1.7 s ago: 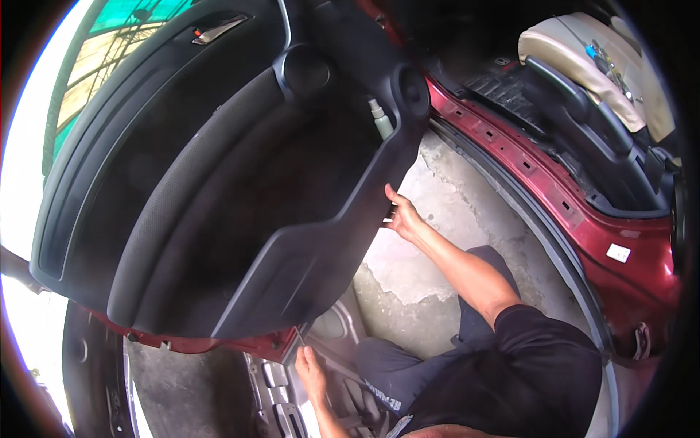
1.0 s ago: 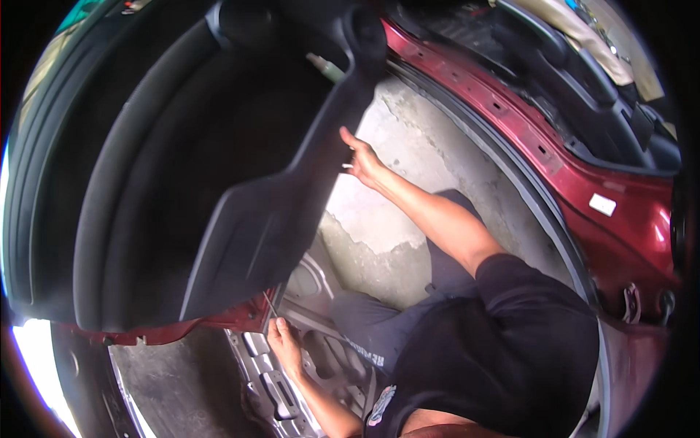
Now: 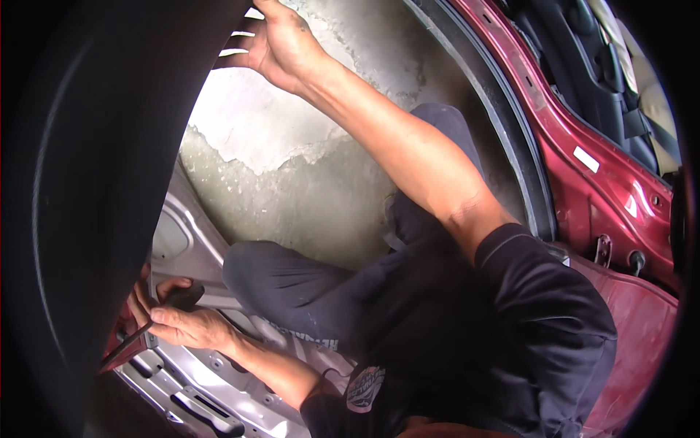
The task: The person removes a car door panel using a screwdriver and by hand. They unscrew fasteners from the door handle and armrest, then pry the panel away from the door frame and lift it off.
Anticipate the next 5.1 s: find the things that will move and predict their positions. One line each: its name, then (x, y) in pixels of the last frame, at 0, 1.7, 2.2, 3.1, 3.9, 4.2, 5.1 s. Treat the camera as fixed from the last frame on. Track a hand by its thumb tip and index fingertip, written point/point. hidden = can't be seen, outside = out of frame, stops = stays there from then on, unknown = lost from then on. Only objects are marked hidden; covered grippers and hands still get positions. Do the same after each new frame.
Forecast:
dark-handled screwdriver: (140, 332) (286, 86) (323, 63) hidden (315, 58) stops
small panel fastener: hidden hidden hidden hidden (394, 14) (419, 12) hidden
left hand: (148, 314)/(130, 281) (294, 92)/(289, 94) (326, 48)/(321, 42) (338, 23)/(336, 21) (387, 12)/(379, 0) (410, 20)/outside (321, 11)/outside

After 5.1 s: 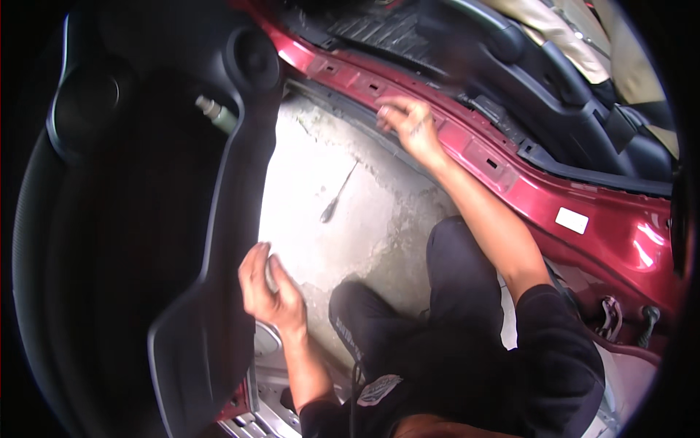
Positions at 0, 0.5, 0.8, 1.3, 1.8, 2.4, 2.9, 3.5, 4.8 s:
black car door trim panel: (126, 219) (126, 219) (126, 219) (102, 337) (118, 349) (99, 402) hidden outside hidden
left hand: (270, 257)/(264, 242) (225, 223)/(204, 208) (230, 221)/(211, 204) (216, 362)/(194, 354) outside outside outside outside outside
right hand: (382, 111)/(376, 107) (395, 45)/(394, 40) (400, 47)/(400, 40) (264, 180)/(261, 189) (266, 204)/(245, 220) (266, 259)/(248, 277) (310, 272)/(277, 293) (285, 256)/(257, 278) (118, 379)/(75, 339)

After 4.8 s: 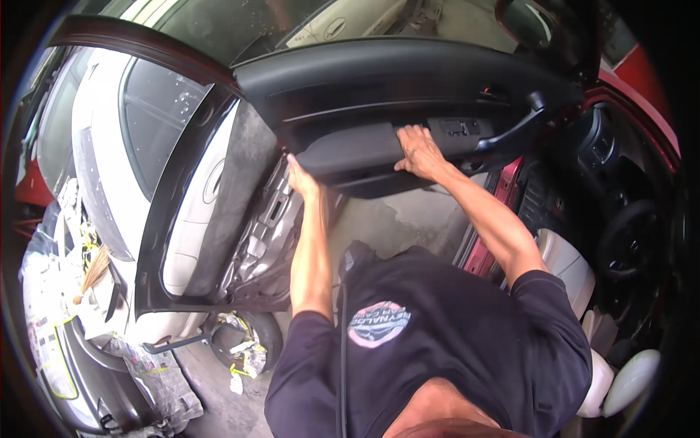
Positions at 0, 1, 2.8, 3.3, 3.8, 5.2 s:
black car door trim panel: (399, 126) (427, 126) (514, 105) (517, 108) (532, 116) (543, 155)
left hand: (286, 154)/(299, 152) (261, 145)/(269, 150) (218, 122)/(234, 108) (216, 118)/(229, 103) (224, 155)/(237, 138) (253, 206)/(267, 198)
right hand: (397, 175)/(399, 147) (560, 129)/(559, 130) (582, 101)/(574, 99) (597, 112)/(587, 102) (594, 144)/(582, 132) (606, 199)/(597, 189)

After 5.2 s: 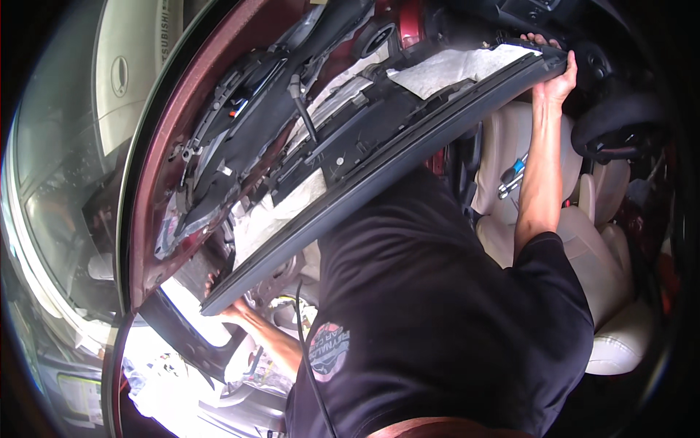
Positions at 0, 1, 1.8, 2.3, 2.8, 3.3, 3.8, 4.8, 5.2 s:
black car door trim panel: (377, 153) (377, 149) (355, 165) (329, 178) (298, 226) (258, 254) (271, 239) (320, 208) (289, 230)
left hand: (205, 303)/(206, 291) (212, 281)/(216, 285) (348, 244)/(325, 227) (336, 263)/(312, 232) (194, 310)/(221, 288) (174, 321)/(202, 302) (207, 326)/(220, 313) (360, 342)/(323, 326) (398, 340)/(382, 324)
right hand: (572, 58)/(552, 44) (567, 49)/(554, 43) (475, 108)/(470, 68) (375, 213)/(384, 174) (354, 160)/(407, 147) (347, 105)/(407, 102) (353, 73)/(374, 70) (402, 73)/(426, 86) (331, 386)/(392, 299)

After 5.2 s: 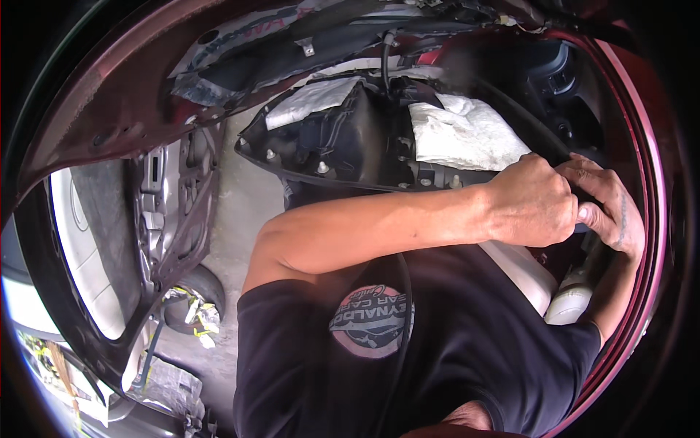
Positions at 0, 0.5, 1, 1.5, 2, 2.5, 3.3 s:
black car door trim panel: (405, 137) (411, 133) (410, 127) (413, 124) (429, 131) (425, 117) (426, 112)
left hand: (554, 218)/(541, 210) (503, 194)/(503, 166) (469, 185)/(446, 181) (465, 186)/(446, 182) (398, 83)/(401, 78) (414, 77)/(411, 73) (416, 77)/(415, 78)
right hand: (577, 227)/(563, 178) (607, 150)/(613, 163) (608, 150)/(617, 154) (541, 194)/(569, 172) (540, 186)/(567, 160) (547, 156)/(572, 140) (550, 148)/(579, 139)

